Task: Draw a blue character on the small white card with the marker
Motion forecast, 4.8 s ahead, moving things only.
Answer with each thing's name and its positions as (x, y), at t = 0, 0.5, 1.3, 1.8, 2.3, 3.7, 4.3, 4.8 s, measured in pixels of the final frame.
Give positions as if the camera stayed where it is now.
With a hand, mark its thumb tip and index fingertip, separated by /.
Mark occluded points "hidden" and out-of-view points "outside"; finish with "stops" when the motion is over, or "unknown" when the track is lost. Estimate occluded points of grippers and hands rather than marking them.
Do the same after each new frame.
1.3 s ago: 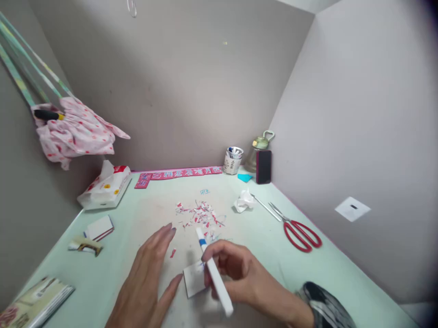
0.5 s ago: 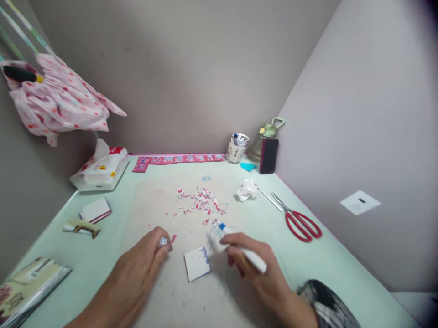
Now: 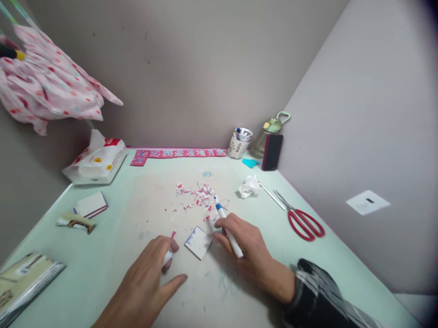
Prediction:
white marker with blue band: (230, 232) (230, 237) (228, 249) (226, 247) (226, 253) (225, 253) (228, 247) (227, 247)
white marker cap: (168, 257) (185, 250) (182, 248) (183, 246) (182, 247) stops
left hand: (179, 268)/(177, 254) (184, 260)/(192, 242) (187, 256)/(191, 238) (188, 253)/(192, 240) (188, 253)/(191, 240) (188, 257)/(189, 242) stops
right hand: (216, 232)/(212, 227) (220, 233)/(214, 231) (216, 242)/(215, 244) (214, 240)/(213, 245) (215, 244)/(216, 252) (215, 243)/(216, 250) (217, 239)/(218, 244) (216, 239)/(217, 244)

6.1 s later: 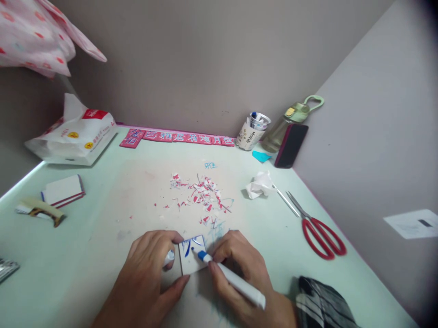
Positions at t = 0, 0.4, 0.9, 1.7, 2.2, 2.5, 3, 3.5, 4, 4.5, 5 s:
white marker with blue band: (231, 278) (230, 279) (233, 287) (236, 281) (233, 280) (239, 291) (232, 298) (245, 287) (243, 285) (242, 293) (233, 289)
right hand: (215, 263)/(216, 271) (217, 262)/(219, 272) (217, 268)/(218, 279) (219, 262)/(223, 274) (217, 262)/(220, 272) (221, 268)/(225, 284) (213, 278)/(215, 289) (228, 263)/(234, 282) (228, 260)/(231, 279) (226, 264)/(231, 284) (217, 266)/(220, 279)

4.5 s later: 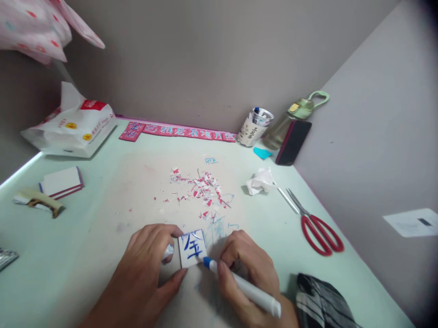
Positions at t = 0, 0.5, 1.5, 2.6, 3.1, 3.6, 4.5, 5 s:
white marker with blue band: (241, 285) (232, 282) (238, 281) (238, 287) (239, 278) (237, 280) (229, 289) (240, 281)
right hand: (225, 257)/(230, 277) (216, 259)/(219, 272) (223, 257)/(227, 274) (222, 263)/(226, 279) (223, 254)/(229, 272) (221, 258)/(226, 274) (212, 267)/(213, 280) (225, 256)/(228, 275)

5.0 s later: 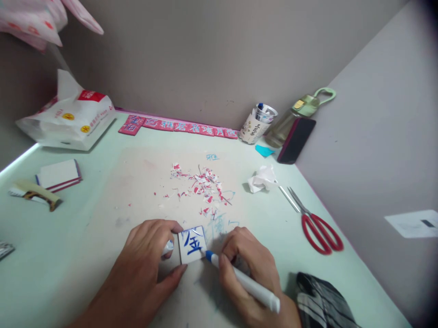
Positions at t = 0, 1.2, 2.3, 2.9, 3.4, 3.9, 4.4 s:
white marker with blue band: (242, 279) (237, 271) (235, 265) (229, 253) (237, 257) (236, 260) (225, 256)
right hand: (226, 253)/(229, 272) (219, 248)/(224, 263) (220, 242)/(224, 258) (214, 237)/(217, 249) (222, 238)/(228, 255) (219, 242)/(224, 255) (210, 240)/(214, 252)

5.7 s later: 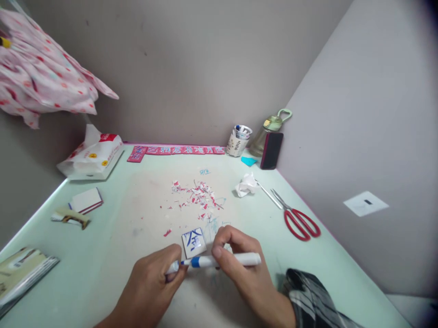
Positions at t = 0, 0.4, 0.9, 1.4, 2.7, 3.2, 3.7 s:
white marker with blue band: (224, 261) (220, 304) (222, 317) (242, 253) (239, 239) (225, 280) (215, 288)
white marker cap: (172, 268) (178, 298) (171, 276) (166, 258) (164, 258) (176, 283) hidden
left hand: (182, 258)/(171, 278) (180, 283)/(175, 305) unknown
right hand: (213, 248)/(220, 261) (208, 288)/(222, 303) (195, 306)/(211, 315) (229, 235)/(237, 251) (222, 229)/(228, 241) (212, 268)/(220, 286) (206, 268)/(209, 286)

